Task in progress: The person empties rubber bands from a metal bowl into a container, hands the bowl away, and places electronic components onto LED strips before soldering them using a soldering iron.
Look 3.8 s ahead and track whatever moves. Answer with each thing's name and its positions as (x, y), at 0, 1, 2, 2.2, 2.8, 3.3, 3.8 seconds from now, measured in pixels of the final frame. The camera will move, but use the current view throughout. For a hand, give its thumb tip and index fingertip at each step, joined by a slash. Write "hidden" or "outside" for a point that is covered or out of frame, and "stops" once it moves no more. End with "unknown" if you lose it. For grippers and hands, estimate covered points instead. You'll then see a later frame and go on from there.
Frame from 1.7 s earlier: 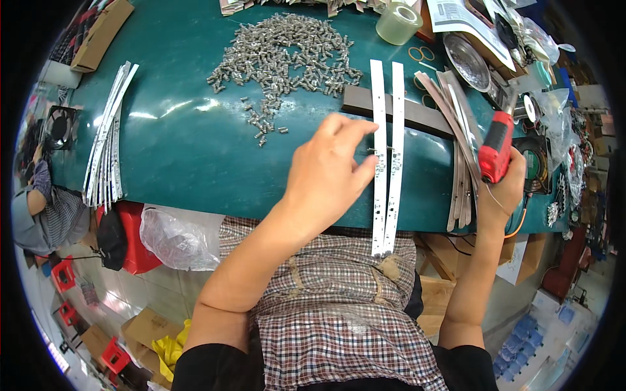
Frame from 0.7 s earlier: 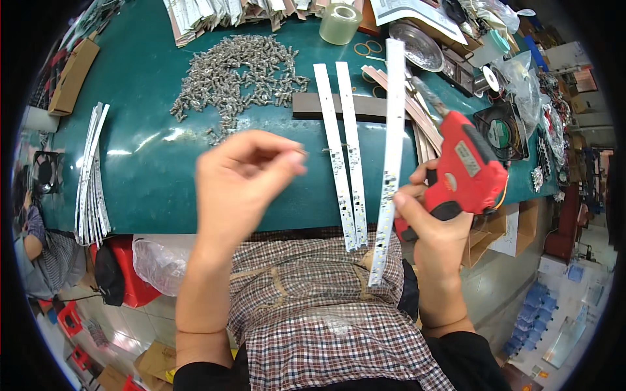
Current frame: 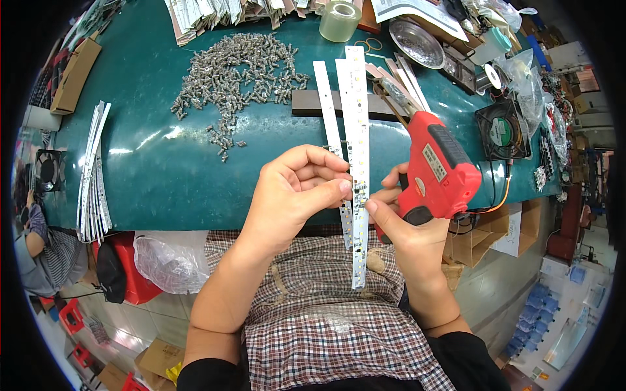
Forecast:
red soldering gun: (437, 161) (421, 179) (451, 197) (429, 227) (400, 227) (397, 226) (404, 224)
white LED strip: (360, 168) (355, 170) (316, 158) stops
left hand: (346, 180)/(342, 163) (343, 183)/(342, 167) (300, 153)/(293, 133) (300, 154)/(303, 135) (299, 152)/(308, 138) stops
right hand: (371, 204)/(392, 171) (363, 209)/(387, 181) (392, 222)/(403, 197) (382, 252)/(389, 234) (365, 252)/(371, 237) (363, 250)/(368, 235) (370, 245)/(374, 235)

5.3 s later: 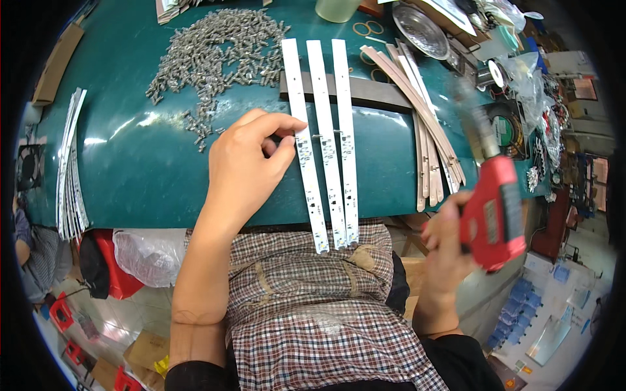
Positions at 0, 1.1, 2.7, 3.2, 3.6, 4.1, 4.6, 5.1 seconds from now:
red soldering gun: (494, 205) (441, 104) (566, 214) (551, 208) (544, 206) (538, 204) (481, 159) (456, 152)
white LED strip: hidden hidden (531, 192) (513, 184) (505, 182) (500, 169) (388, 145) (360, 154)
small gray capacitor: hidden hidden hidden hidden hidden hidden (330, 148) (348, 172)
left hand: (286, 141)/(297, 127) (177, 112)/(176, 106) (165, 107)/(160, 106) (187, 113)/(182, 107) (214, 120)/(214, 112) (218, 114)/(213, 112) (320, 146)/(323, 135) (339, 176)/(339, 159)
right hand: (440, 208)/(451, 194) (440, 129)/(458, 105) (532, 204)/(547, 191) (501, 205)/(524, 183) (492, 208)/(516, 182) (481, 213)/(504, 182) (399, 184)/(432, 152) (374, 187)/(406, 149)

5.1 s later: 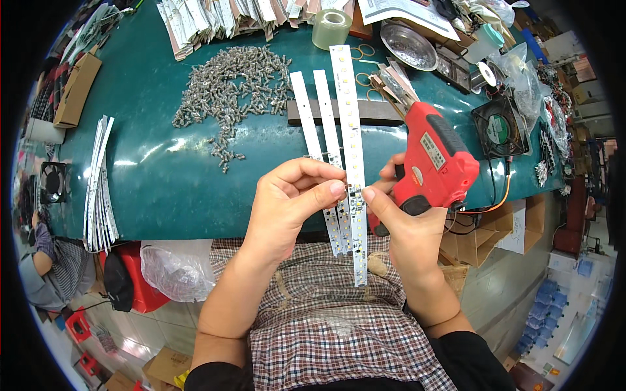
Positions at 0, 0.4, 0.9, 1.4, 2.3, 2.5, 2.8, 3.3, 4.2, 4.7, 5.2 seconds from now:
red soldering gun: (437, 153) (436, 158) (435, 160) (426, 165) (364, 154) (385, 159) (464, 202) (409, 231) (397, 230) (403, 231) (416, 231)
white LED strip: hidden hidden hidden hidden (356, 129) (366, 155) stops
white LED strip: (333, 154) (333, 154) (333, 154) (338, 142) (348, 120) (359, 157) stops
white LED strip: (315, 153) (315, 153) (315, 153) (315, 153) (343, 125) (352, 158) stops
white LED strip: (354, 166) (352, 166) (351, 168) (347, 174) (312, 165) (316, 164) stops
left hand: (337, 185)/(337, 172) (339, 187)/(335, 169) (339, 187)/(333, 172) (335, 186)/(334, 172) (300, 155)/(300, 149) (304, 156)/(301, 147) (296, 159)/(300, 139) (299, 156)/(309, 141) stops
right hand: (368, 192)/(394, 157) (369, 195)/(395, 160) (367, 196)/(393, 161) (358, 199)/(383, 166) (358, 183)/(384, 150) (370, 185)/(396, 157) (415, 227)/(426, 195) (370, 257)/(375, 245) (363, 254)/(366, 241) (367, 253)/(372, 242) (375, 255)/(377, 243)

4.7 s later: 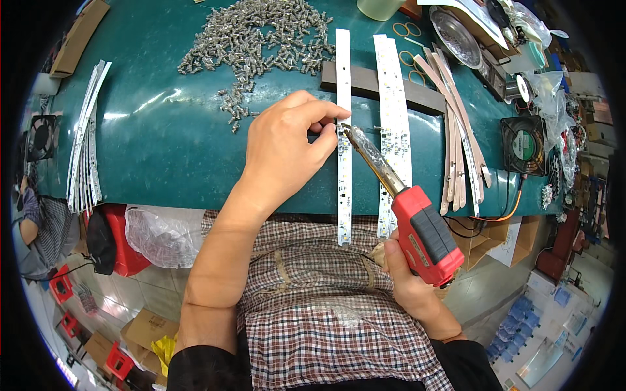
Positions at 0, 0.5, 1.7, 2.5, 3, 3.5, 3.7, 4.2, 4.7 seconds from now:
red soldering gun: (424, 229) (436, 232) (478, 123) (581, 251) (556, 237) (547, 233) (544, 230) (538, 227) (534, 226)
white LED strip: (344, 140) (345, 138) (364, 139) stops
white LED strip: hidden hidden hidden (555, 210) (533, 194) (523, 185) (518, 181) (507, 176) (500, 171)
left hand: (326, 126)/(342, 111) (328, 126)/(341, 114) (349, 150)/(356, 115) (246, 92)/(236, 91) (239, 81)/(232, 75) (236, 88)/(229, 75) (239, 87)/(232, 78) (227, 74)/(222, 70) (231, 77)/(223, 71)
right hand: (381, 246)/(388, 234) (389, 249)/(393, 236) (476, 150)/(493, 130) (556, 220)/(571, 217) (509, 223)/(536, 209) (494, 227)/(524, 205) (488, 226)/(520, 202) (477, 226)/(513, 201) (470, 229)/(505, 201)

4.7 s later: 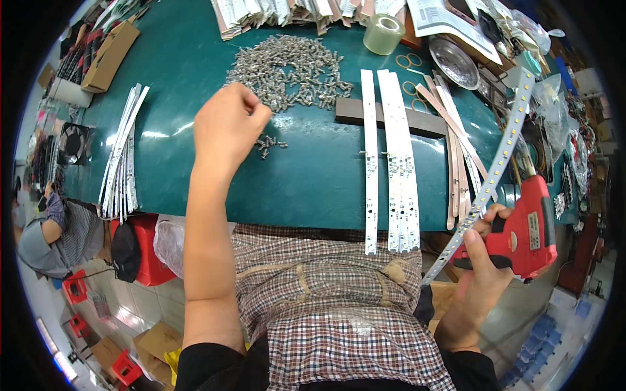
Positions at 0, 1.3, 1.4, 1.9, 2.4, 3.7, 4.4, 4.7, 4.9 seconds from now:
red soldering gun: (529, 226) (460, 190) (460, 190) (448, 197) (481, 225) (420, 233) (495, 220) (512, 155) (470, 134)
white LED strip: (492, 180) (394, 177) (395, 178) (390, 180) (344, 163) (348, 164) (349, 162) (348, 163) (354, 162)
small gray capacitor: (268, 108) (387, 186) (388, 186) hidden hidden hidden hidden hidden hidden
left hand: (259, 111)/(252, 106) (381, 184)/(380, 175) (382, 185)/(381, 176) (379, 184)/(379, 177) (338, 148)/(334, 145) (331, 154)/(340, 138) (340, 161)/(348, 136) (347, 172)/(349, 141) (353, 170)/(353, 141)
right hand: (468, 235)/(500, 208) (401, 222)/(420, 193) (400, 223)/(420, 194) (394, 226)/(419, 199) (439, 236)/(453, 209) (384, 256)/(391, 242) (456, 230)/(465, 210) (497, 171)/(519, 152) (472, 156)/(488, 133)

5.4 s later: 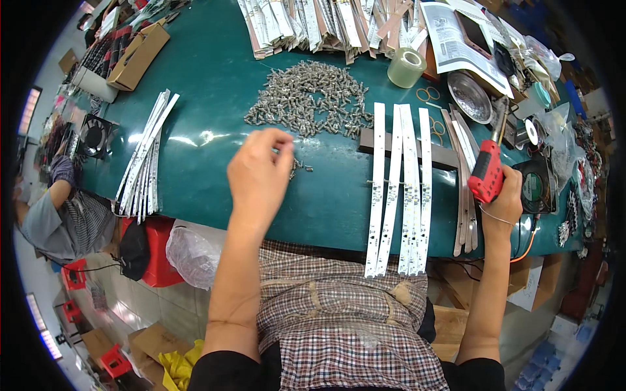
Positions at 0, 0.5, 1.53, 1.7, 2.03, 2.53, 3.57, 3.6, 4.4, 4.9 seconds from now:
red soldering gun: (486, 169) (589, 249) (480, 187) (475, 190) (474, 194) (473, 198) (472, 200) (472, 200) (501, 226) (467, 265)
white LED strip: hidden (560, 214) (403, 195) (401, 198) (403, 201) (402, 200) (401, 200) (401, 200) (358, 188) (356, 191)
small gray capacitor: hidden hidden (380, 186) (390, 199) (393, 205) (393, 211) hidden hidden hidden hidden
left hand: (290, 146)/(286, 143) (290, 129)/(288, 126) (369, 184)/(370, 176) (382, 198)/(381, 186) (390, 211)/(386, 193) (391, 218)/(386, 197) (392, 212)/(391, 198) (392, 212)/(391, 198) (353, 181)/(351, 173) (345, 182)/(350, 164)
right hand: (490, 183)/(503, 165) (562, 224)/(576, 222) (419, 221)/(441, 188) (414, 221)/(436, 188) (415, 222)/(437, 193) (412, 225)/(435, 196) (408, 227)/(425, 208) (407, 228)/(424, 209) (438, 243)/(460, 217) (433, 292)/(438, 261)

